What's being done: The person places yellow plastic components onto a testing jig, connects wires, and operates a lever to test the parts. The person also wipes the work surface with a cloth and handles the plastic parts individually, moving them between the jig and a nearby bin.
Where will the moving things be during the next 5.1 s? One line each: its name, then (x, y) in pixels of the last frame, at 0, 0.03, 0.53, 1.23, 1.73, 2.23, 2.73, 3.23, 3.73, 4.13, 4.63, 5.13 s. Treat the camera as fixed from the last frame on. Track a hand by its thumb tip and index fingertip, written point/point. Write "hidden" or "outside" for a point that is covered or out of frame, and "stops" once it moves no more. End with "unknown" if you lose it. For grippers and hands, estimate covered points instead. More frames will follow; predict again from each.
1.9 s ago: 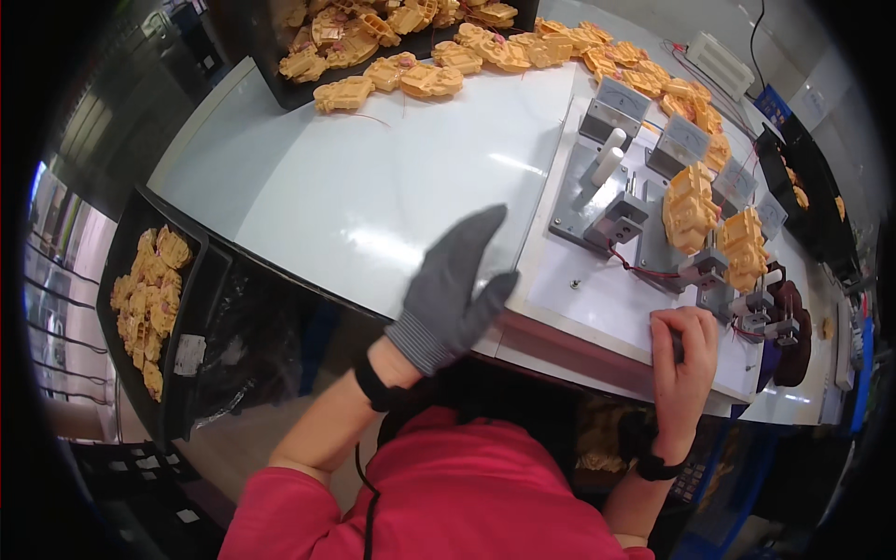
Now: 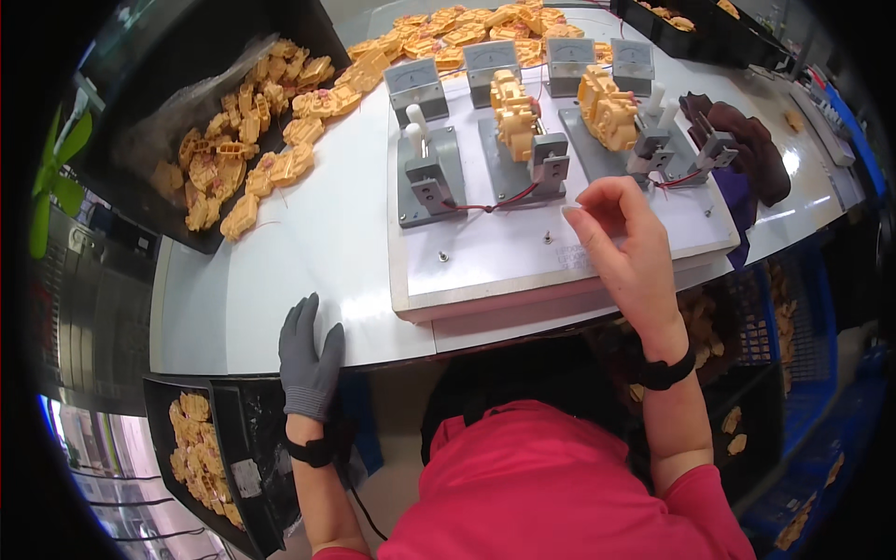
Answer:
yellow plastic gearbox part: (514, 116) (514, 116) (514, 116) (513, 142) (549, 102) (727, 392) hidden hidden hidden hidden hidden hidden
left hand: (333, 331)/(311, 298) (334, 331)/(311, 297) (349, 317)/(325, 274) (475, 146)/(530, 110) (493, 147)/(535, 92) (543, 344)/(591, 271) (324, 319)/(310, 291) (357, 315)/(348, 293) (358, 317)/(351, 293) (358, 313)/(353, 292) (357, 315)/(350, 293) (313, 246)/(297, 206)
right hand: (571, 217)/(581, 204) (575, 214)/(586, 199) (572, 219)/(586, 183) (530, 200)/(540, 168) (522, 223)/(600, 133) (716, 397)/(722, 393) (746, 382)/(744, 378) (650, 224)/(648, 215) (651, 227)/(652, 217) (652, 229)/(652, 217) (648, 232)/(653, 223) (657, 181)/(678, 145)

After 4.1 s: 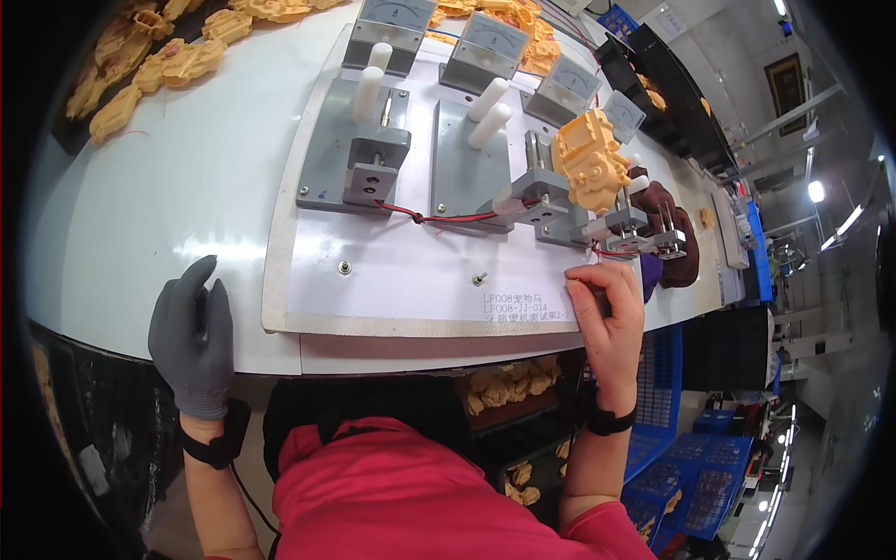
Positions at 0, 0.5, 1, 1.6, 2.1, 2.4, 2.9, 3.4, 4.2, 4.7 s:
left hand: (209, 291)/(207, 262) (206, 292)/(203, 260) (174, 195)/(173, 124) (566, 130)/(640, 119) (537, 135)/(610, 113) (538, 151)/(602, 115) (539, 168)/(596, 135) (539, 160)/(593, 134) (536, 149)/(599, 116) (537, 121)/(595, 85)
right hand: (571, 287)/(576, 275) (565, 289)/(575, 282) (603, 249)/(633, 221) (590, 243)/(623, 218) (549, 263)/(560, 258) (550, 276)/(559, 271) (560, 283)/(569, 274) (561, 277)/(568, 271) (564, 271)/(586, 255) (571, 263)/(607, 235)

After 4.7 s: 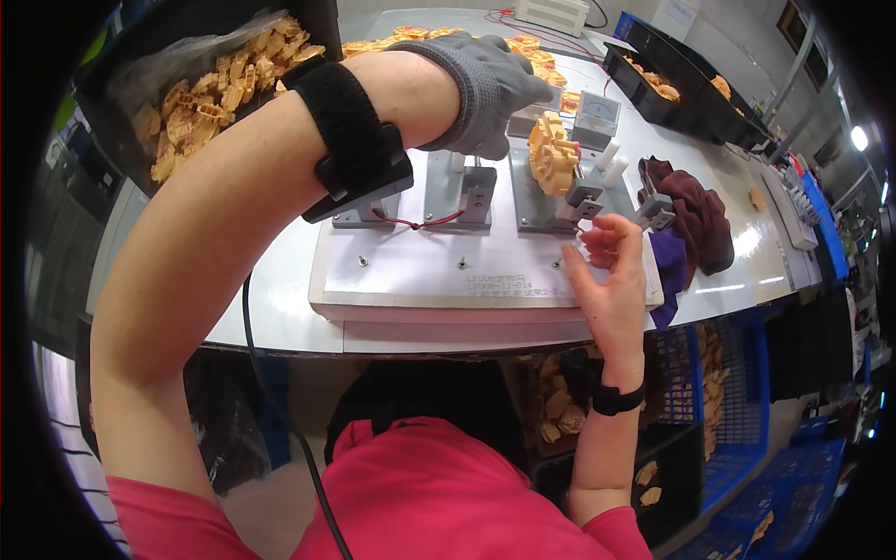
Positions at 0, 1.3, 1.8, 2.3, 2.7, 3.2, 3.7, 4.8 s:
yellow plastic gearbox part: (553, 154) (553, 154) (553, 154) (560, 150) (567, 147) (580, 140) (613, 439) hidden
left hand: (490, 138)/(538, 93) (498, 139)/(539, 93) (499, 141)/(544, 94) (547, 181)/(600, 151) (513, 174)/(525, 167) (520, 175)/(606, 130) (461, 394)/(529, 338) (289, 297)/(282, 274)
right hand: (565, 251)/(596, 219) (564, 250)/(611, 201) (564, 250)/(610, 201) (557, 235)/(598, 185) (544, 224)/(554, 204) (551, 237)/(627, 197) (614, 437)/(618, 436) (437, 340)/(452, 338)

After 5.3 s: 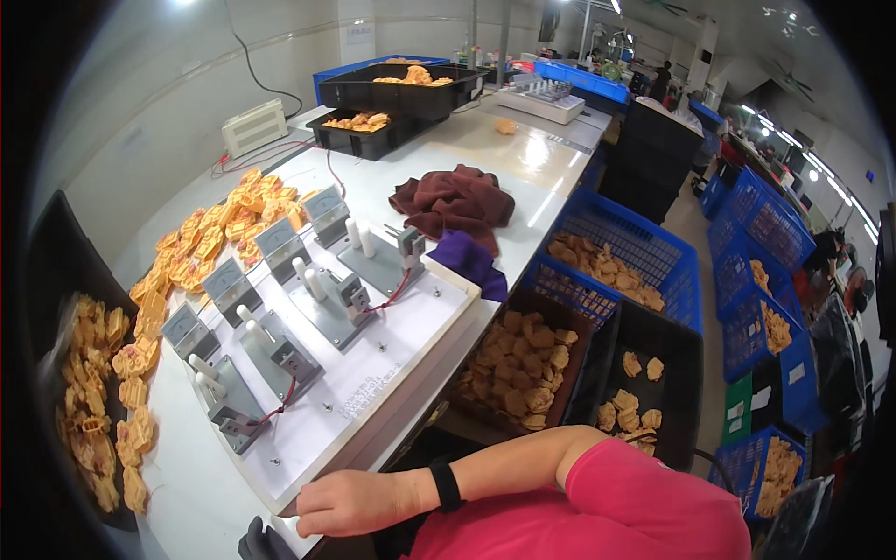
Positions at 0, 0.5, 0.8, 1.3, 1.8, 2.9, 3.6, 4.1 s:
yellow plastic part with trailing wire: (134, 489) (134, 489) (132, 489) (158, 459) (167, 448) stops
left hand: (271, 530)/(256, 521) (272, 541)/(246, 523) (149, 492)/(125, 482) (165, 442)/(142, 432) (125, 491)/(98, 480) (143, 481)/(120, 453) (251, 552)/(224, 545) (242, 550)/(233, 545)
right hand: (316, 533)/(312, 528) (347, 548)/(324, 553) (348, 551)/(328, 551) (351, 553)/(328, 551) outside/(327, 558) outside/(322, 554) outside/(323, 559) (531, 328)/(527, 329)

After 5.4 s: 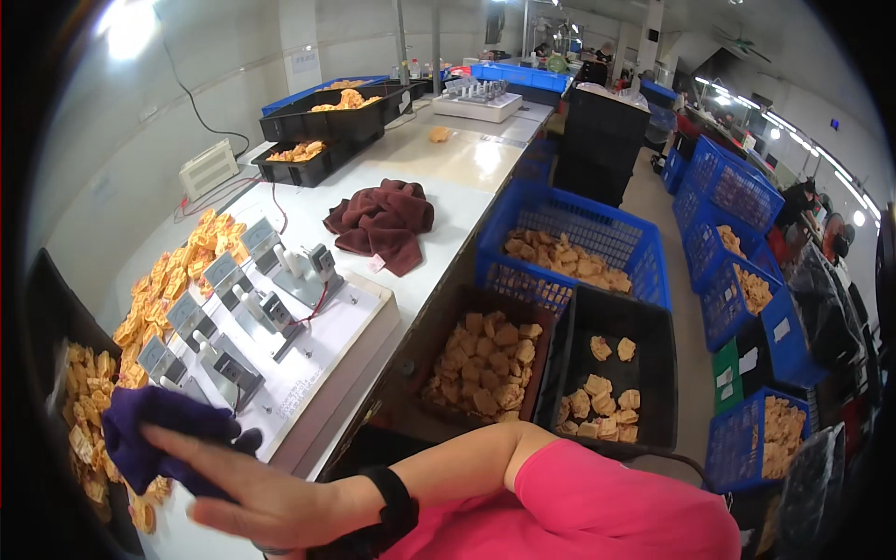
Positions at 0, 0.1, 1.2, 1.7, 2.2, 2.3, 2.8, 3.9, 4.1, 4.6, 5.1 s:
purple cloth: (168, 434) (172, 445) (359, 432) (436, 337) (423, 225) (445, 214) (409, 258) (411, 208) (414, 218) (403, 207) (407, 230)
left hand: (248, 484)/(212, 446) (226, 486)/(200, 448) (348, 498)/(285, 440) outside/(179, 547) outside outside/(201, 557) outside (204, 539)/(188, 535) (210, 550)/(193, 548) outside/(200, 557) (232, 559)/(213, 551)
right hand: (191, 508)/(151, 416) (202, 535)/(151, 431) (302, 380)/(278, 366) (422, 225)/(421, 274) (415, 189)/(417, 163) (415, 163)/(424, 153) (406, 260)/(384, 248) (413, 205)/(401, 201) (422, 197)/(403, 184) (384, 212)/(389, 200) (352, 185)/(348, 183)

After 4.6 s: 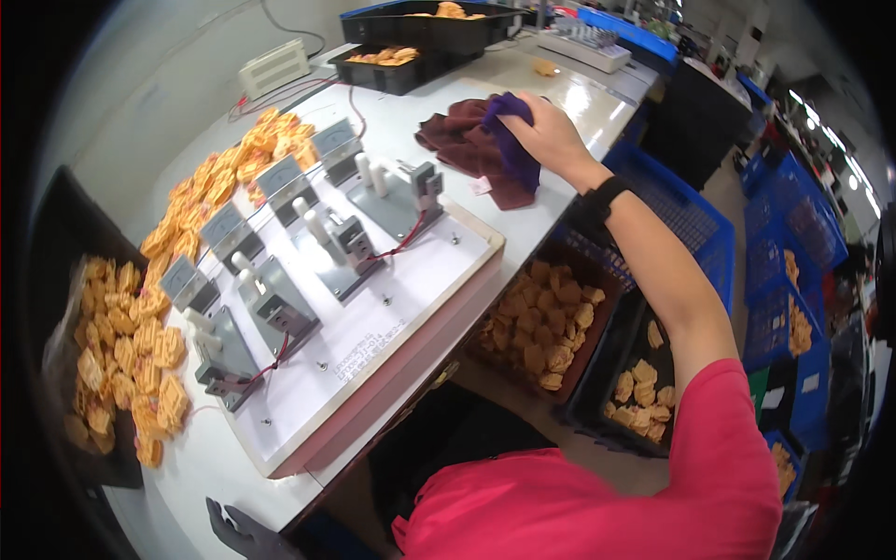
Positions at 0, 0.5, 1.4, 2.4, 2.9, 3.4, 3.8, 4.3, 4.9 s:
purple cloth: (512, 137) (509, 163) stops
maroon cloth: (469, 146) (469, 146) (469, 146) outside (213, 194) (144, 327) (129, 217) (179, 173) (152, 293)
left hand: (224, 507)/(206, 500) (242, 506)/(223, 497) (243, 502)/(228, 491) (251, 522)/(231, 512) (257, 527)/(233, 516) (257, 521)/(221, 509) (261, 515)/(220, 505) (249, 511)/(212, 502) (263, 516)/(221, 507)
right hand: (496, 138)/(502, 125) (474, 98)/(467, 95) (524, 101)/(528, 79) outside (199, 187)/(191, 190) (105, 309)/(104, 322) (109, 139)/(111, 143) (186, 168)/(177, 167) (133, 310)/(132, 315)

